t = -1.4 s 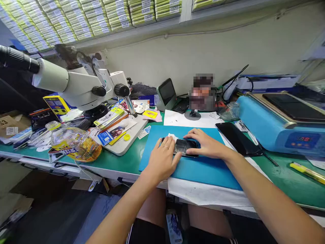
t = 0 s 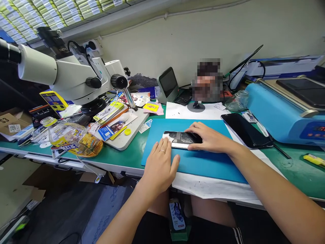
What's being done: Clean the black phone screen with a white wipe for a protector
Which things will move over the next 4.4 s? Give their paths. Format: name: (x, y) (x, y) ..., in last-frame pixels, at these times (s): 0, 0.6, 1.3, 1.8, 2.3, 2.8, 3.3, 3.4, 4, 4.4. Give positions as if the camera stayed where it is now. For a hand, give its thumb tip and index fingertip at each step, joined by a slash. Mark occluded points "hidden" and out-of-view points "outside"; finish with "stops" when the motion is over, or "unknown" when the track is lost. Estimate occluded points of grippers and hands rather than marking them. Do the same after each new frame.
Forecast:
white wipe: (167, 138) (166, 134) (175, 130) (178, 132) (179, 131) (178, 131) (180, 132) (179, 131) (180, 130) (192, 132)
left hand: (177, 154)/(170, 140) (175, 149)/(169, 137) (185, 144)/(178, 132) (190, 149)/(182, 135) (191, 148)/(183, 133) (191, 148)/(182, 133) (191, 150)/(181, 132) (192, 151)/(182, 133) (196, 146)/(182, 131) (222, 155)/(198, 133)
right hand: (187, 148)/(182, 133) (186, 144)/(182, 133) (187, 135)/(182, 134) (186, 131)/(184, 135) (185, 131)/(186, 136) (186, 132)/(186, 136) (191, 128)/(191, 133) (191, 127)/(190, 133) (188, 129)/(189, 135) (190, 126)/(192, 134)

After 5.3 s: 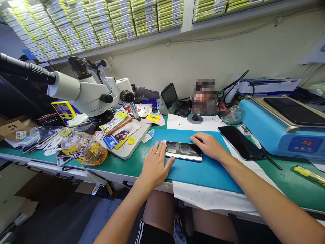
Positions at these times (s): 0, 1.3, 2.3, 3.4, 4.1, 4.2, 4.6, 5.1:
white wipe: (163, 142) (162, 151) (160, 152) (160, 152) (161, 151) (161, 151) (161, 151) hidden
right hand: (190, 136)/(191, 142) (166, 140)/(167, 144) (161, 140)/(167, 144) stops

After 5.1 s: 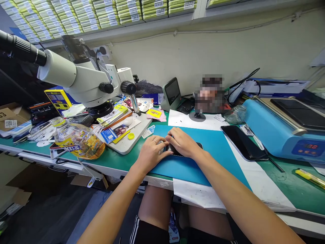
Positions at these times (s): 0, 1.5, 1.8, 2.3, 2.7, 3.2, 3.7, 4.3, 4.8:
white wipe: hidden (175, 146) (181, 144) (177, 149) (199, 153) (186, 150) (203, 158) (202, 159) (189, 157)
left hand: (172, 151)/(170, 144) (175, 152)/(178, 146) (196, 161)/(187, 144) (187, 156)/(177, 141) (225, 172)/(199, 143) (206, 168)/(189, 141) (218, 172)/(203, 150) (219, 174)/(200, 150) unknown
right hand: (165, 136)/(168, 140) (200, 134)/(202, 140) (200, 133)/(201, 139) (196, 144)/(199, 145) (203, 162)/(199, 146) (203, 161)/(199, 146) (204, 159)/(200, 147) (203, 160)/(200, 144) (203, 162)/(200, 146)

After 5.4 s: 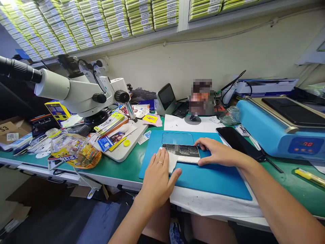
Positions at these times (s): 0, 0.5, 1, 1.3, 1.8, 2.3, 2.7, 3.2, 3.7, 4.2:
white wipe: (171, 161) (172, 157) (184, 160) (183, 154) (188, 154) (194, 155) (194, 162) (197, 164) (187, 164) (176, 157)
left hand: (179, 168)/(168, 151) (180, 163)/(169, 148) (195, 173)/(181, 152) (193, 163)/(180, 146) (194, 160)/(183, 146) (202, 163)/(190, 147) (209, 177)/(196, 156) (211, 174)/(198, 154) (194, 171)/(186, 154) (179, 164)/(174, 150)

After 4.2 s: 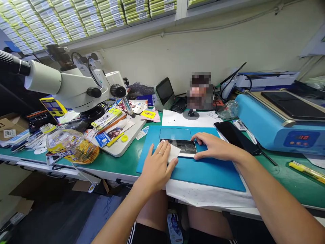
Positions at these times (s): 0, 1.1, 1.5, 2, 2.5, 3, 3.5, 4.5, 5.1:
white wipe: (173, 152) (167, 158) (169, 155) (192, 148) (194, 157) (188, 159) (156, 152) (153, 145) (153, 145)
clear glass screen protector: (176, 134) (176, 134) (176, 134) (176, 134) (176, 134) (176, 134) (176, 134) (175, 132) (176, 146)
left hand: (176, 158)/(171, 145) (172, 166)/(165, 148) (175, 163)/(165, 145) (208, 159)/(188, 139) (211, 172)/(191, 147) (199, 172)/(187, 150) (155, 146)/(158, 147) (157, 133)/(161, 129) (164, 149)/(166, 139)
right hand: (193, 158)/(191, 143) (193, 157)/(192, 144) (193, 157)/(192, 143) (194, 158)/(190, 144) (191, 147)/(191, 143) (193, 139)/(194, 141) (191, 136)/(194, 139) (189, 132)/(190, 137) (190, 153)/(185, 143)

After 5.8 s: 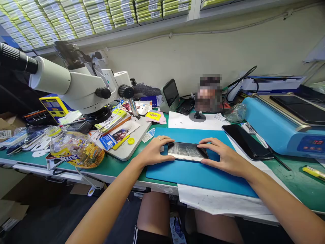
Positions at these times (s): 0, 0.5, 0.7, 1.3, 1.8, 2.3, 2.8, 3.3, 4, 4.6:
white wipe: (162, 148) (162, 148) (162, 148) (162, 148) (158, 150) (164, 148) (197, 150) (175, 148) (180, 148) (202, 148)
clear glass screen protector: (187, 149) (187, 149) (187, 150) (188, 150) (194, 152) stops
left hand: (175, 158)/(176, 142) (174, 158)/(176, 144) (175, 159)/(176, 144) (175, 159)/(176, 144) (159, 149)/(160, 146) (164, 146)/(164, 149) (195, 155)/(193, 155) (176, 156)/(176, 152) (179, 155)/(181, 151) (203, 159)/(204, 154)
right hand: (202, 160)/(195, 147) (202, 161)/(196, 148) (202, 161)/(196, 148) (202, 162)/(196, 147) (212, 150)/(200, 142) (206, 140)/(201, 138) (203, 143)/(199, 143) (206, 164)/(195, 145) stops

